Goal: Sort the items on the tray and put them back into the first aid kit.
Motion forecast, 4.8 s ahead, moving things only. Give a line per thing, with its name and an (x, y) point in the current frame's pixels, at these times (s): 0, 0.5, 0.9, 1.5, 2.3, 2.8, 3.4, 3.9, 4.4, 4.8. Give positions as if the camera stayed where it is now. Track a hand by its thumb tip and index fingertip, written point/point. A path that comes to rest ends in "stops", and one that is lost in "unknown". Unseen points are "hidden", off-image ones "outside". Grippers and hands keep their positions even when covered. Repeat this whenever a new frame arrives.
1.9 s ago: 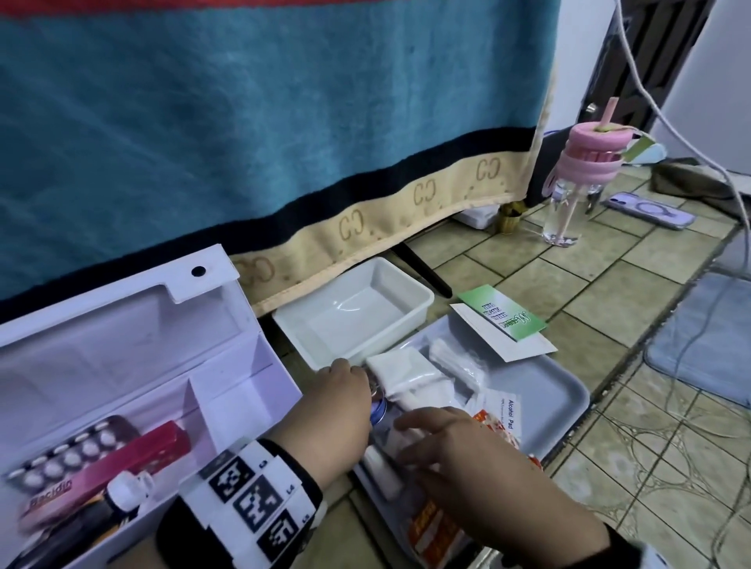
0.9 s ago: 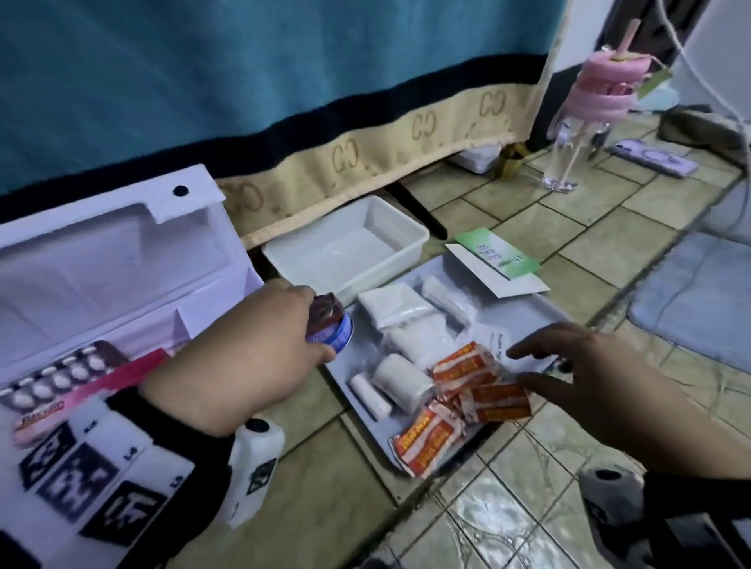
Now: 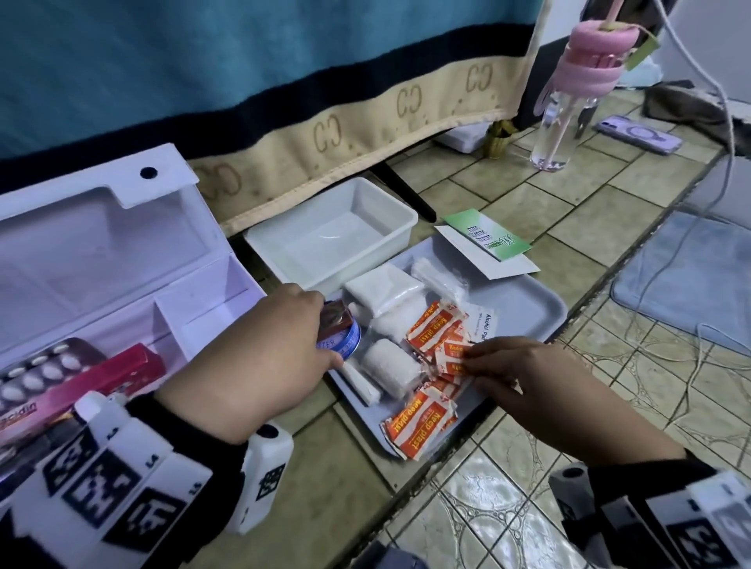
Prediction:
blue tape roll: (344, 338) (262, 329) (153, 353) (167, 390) stops
small translucent brown case: (333, 318) (239, 304) (126, 321) (145, 313) (154, 386) (153, 391) (162, 381) stops
orange plaster packet: (455, 358) hidden hidden hidden hidden hidden (433, 345) stops
dark bottle with white cap: hidden hidden hidden hidden (68, 430) (76, 430) (6, 470) stops
thick white gauze pad packet: (384, 289) (384, 289) (384, 289) (384, 289) (384, 289) (384, 289) (384, 289) (374, 277) (203, 316) (203, 330)
left hand: (350, 347)/(330, 304) (269, 330)/(251, 296) (145, 352)/(127, 315) (146, 381)/(137, 336) (70, 447)/(71, 390) (67, 445)/(70, 390) (182, 379)/(181, 353) (199, 395)/(194, 372) (144, 411)/(135, 425) (147, 401)/(134, 404)
right hand: (471, 381)/(449, 365) (252, 301)/(232, 258) (120, 332)/(100, 305) (134, 328)/(131, 315) (137, 398)/(121, 379) (129, 401)/(127, 383) (369, 310)/(386, 273) (360, 301)/(388, 273) (229, 289)/(196, 281) (218, 322)/(219, 323)

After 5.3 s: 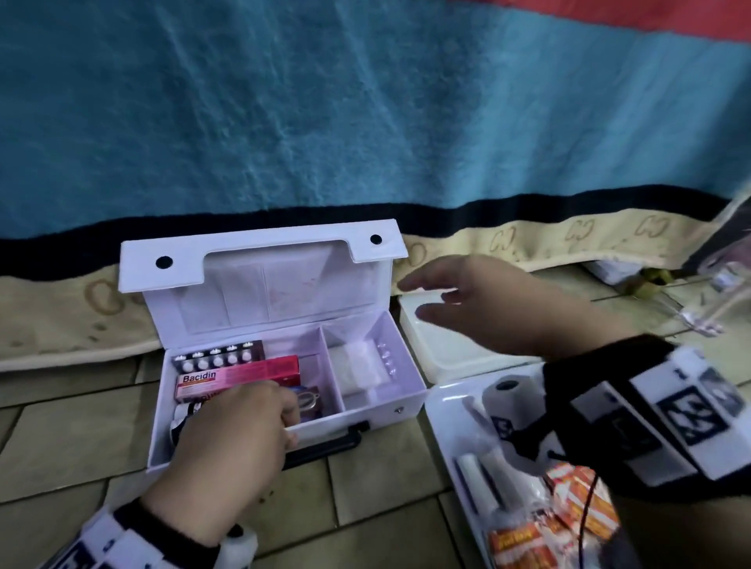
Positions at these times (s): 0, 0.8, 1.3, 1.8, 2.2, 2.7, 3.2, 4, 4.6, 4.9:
thin clear gauze packet: (525, 433) (525, 433) (516, 423) (566, 379) (460, 305) (353, 352) (352, 359) (357, 353) stops
thick bandage roll: (512, 479) (512, 479) (512, 479) (512, 479) (512, 479) hidden hidden hidden (501, 453) (505, 424)
left hand: (304, 425)/(298, 429) (298, 443)/(292, 445) (303, 438)/(296, 445) (304, 443)/(299, 445) (303, 432)/(296, 438) (303, 423)/(292, 433) (304, 424)/(296, 430) (297, 437)/(296, 441) stops
right hand: (411, 310)/(389, 283) (499, 479)/(508, 443) (520, 429)/(500, 400) (571, 356)/(570, 356) (474, 286)/(452, 273) (367, 329)/(350, 321) (370, 384)/(359, 382) (439, 343)/(419, 313) (490, 460)/(505, 432) (487, 433)/(516, 401)

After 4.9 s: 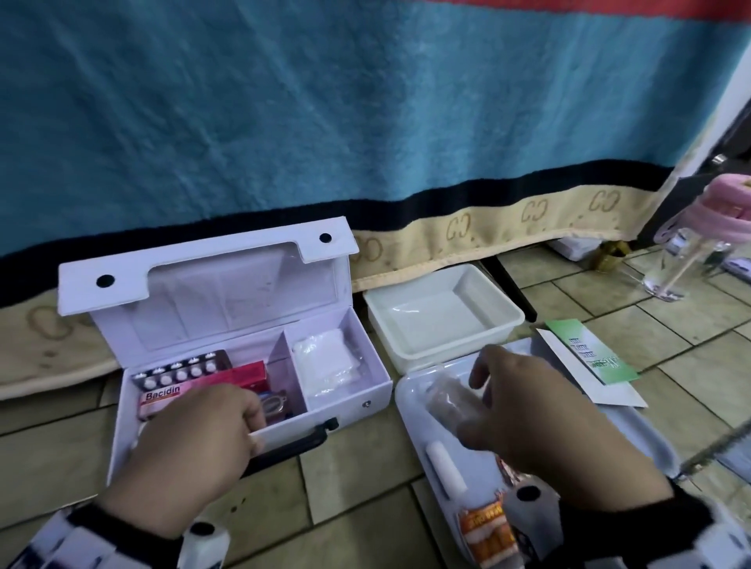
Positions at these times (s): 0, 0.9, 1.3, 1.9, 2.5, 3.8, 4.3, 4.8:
thick bandage roll: (455, 405) (367, 395) (335, 391) stops
long thin gauze roll: (467, 400) (467, 400) (461, 400) (355, 336) hidden (333, 371) stops
short gauze roll: (446, 469) (446, 469) (446, 469) (446, 469) hidden (366, 366) (365, 372) hidden
left hand: (268, 442)/(258, 446) (268, 449)/(270, 437) (267, 444)/(258, 446) (269, 436)/(261, 439) stops
right hand: (443, 415)/(469, 382) (340, 397)/(320, 396) (456, 388)/(456, 383) (377, 324)/(357, 321) (351, 366)/(330, 360) (350, 339)/(371, 335) (371, 360)/(363, 352) (356, 383)/(341, 383)

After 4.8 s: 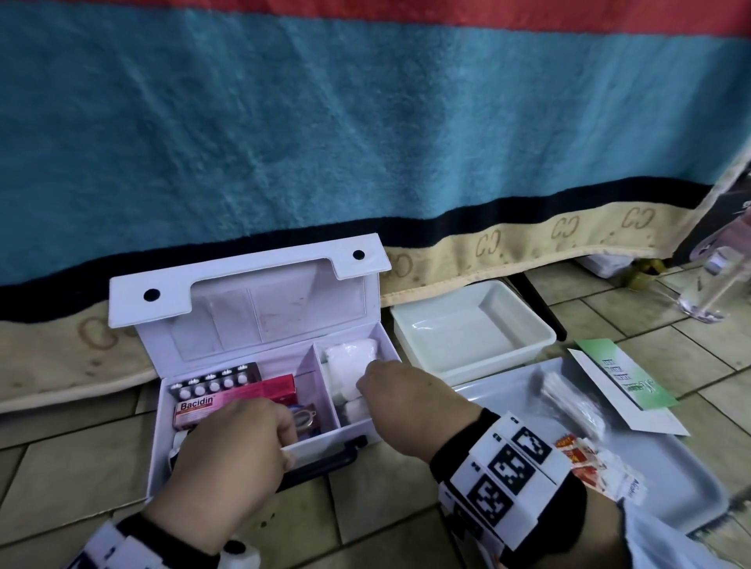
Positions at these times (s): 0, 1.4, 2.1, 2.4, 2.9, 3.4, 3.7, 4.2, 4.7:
clear bag of cotton swabs: (573, 405) (376, 340) (345, 370) (354, 365) stops
green leaflet: (625, 373) (625, 373) (625, 373) (625, 373) (639, 361) (628, 328) (619, 299) (299, 327) (252, 209)
white printed card: (627, 401) (627, 401) (627, 401) (627, 401) (620, 384) (698, 315) (592, 299) (162, 356) (185, 377)
white first aid kit lid: (255, 305) (255, 305) (255, 305) (255, 305) (255, 305) (255, 305) (255, 305) (255, 305) (283, 293)
left hand: (299, 449)/(291, 455) (296, 453)/(291, 453) (297, 455)/(291, 457) (305, 457)/(302, 457) (555, 396)/(538, 365) (640, 363)/(607, 325) (542, 301)/(505, 295) (141, 365)/(137, 328) (147, 379)/(148, 366)
right hand: (386, 400)/(370, 399) (396, 337)/(355, 325) (368, 365)/(337, 341) (540, 399)/(524, 381) (614, 411)/(623, 378) (709, 320)/(716, 321) (606, 326)/(626, 309) (327, 339)/(328, 334) (270, 231)/(275, 221)

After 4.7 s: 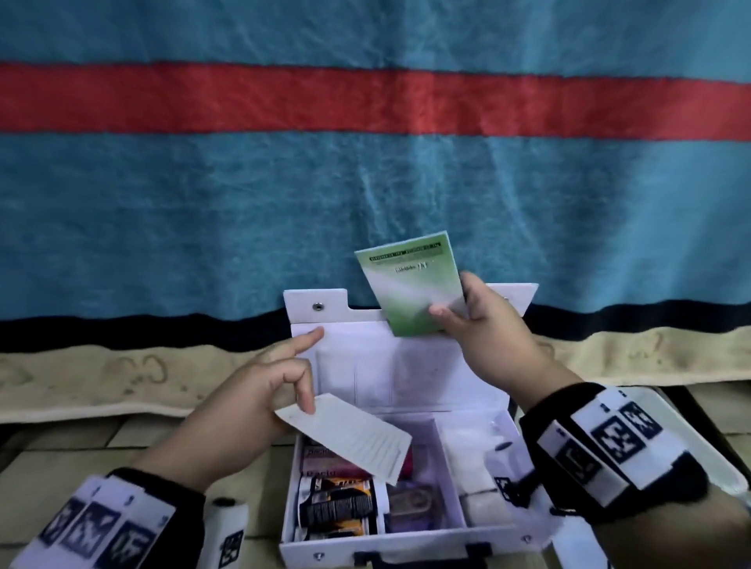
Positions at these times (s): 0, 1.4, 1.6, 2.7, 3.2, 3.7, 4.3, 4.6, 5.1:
green leaflet: (413, 283) (351, 373) (345, 357) (375, 386) stops
white printed card: (349, 434) (358, 413) (357, 403) (423, 311) (411, 364) (409, 382) (454, 284) (431, 307) (457, 377)
white first aid kit lid: (405, 355) (404, 355) (403, 352) (402, 356) (400, 335) (399, 333) (395, 357) (394, 361) (393, 353)
left hand: (300, 421)/(314, 413) (295, 414)/(314, 400) (299, 412)/(311, 407) (371, 379)/(379, 312) (368, 394)/(379, 322) (360, 399)/(381, 335) (376, 391)/(379, 339) (376, 392)/(376, 338) (369, 377)/(364, 340)
right hand: (426, 304)/(429, 295) (400, 348)/(368, 346) (399, 347)/(381, 356) (441, 341)/(491, 346) (449, 375)/(474, 375) (425, 443)/(423, 391) (467, 299)/(492, 274) (470, 305)/(485, 288) (486, 345)/(439, 330)

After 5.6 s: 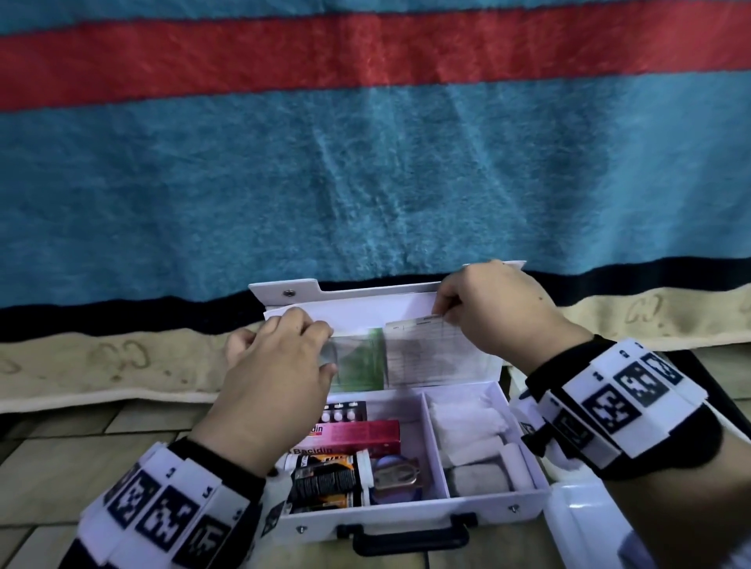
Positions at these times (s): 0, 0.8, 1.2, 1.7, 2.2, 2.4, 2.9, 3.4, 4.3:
white first aid kit lid: (385, 328) (386, 330) (385, 329) (384, 326) (384, 326) (384, 326) (384, 325) (384, 337) (378, 347)
left hand: (343, 348)/(341, 318) (340, 344)/(338, 325) (338, 344)/(341, 321) (334, 346)/(339, 320) (334, 353)/(340, 314) (335, 352)/(339, 316) (337, 357)/(340, 313) (333, 366)/(334, 303) (310, 530)/(313, 528)
right hand: (452, 306)/(428, 311) (457, 307)/(431, 313) (450, 303)/(426, 310) (450, 307)/(425, 312) (452, 306)/(432, 302) (455, 307)/(439, 305) (452, 313)/(442, 314) (480, 310)/(468, 312) outside

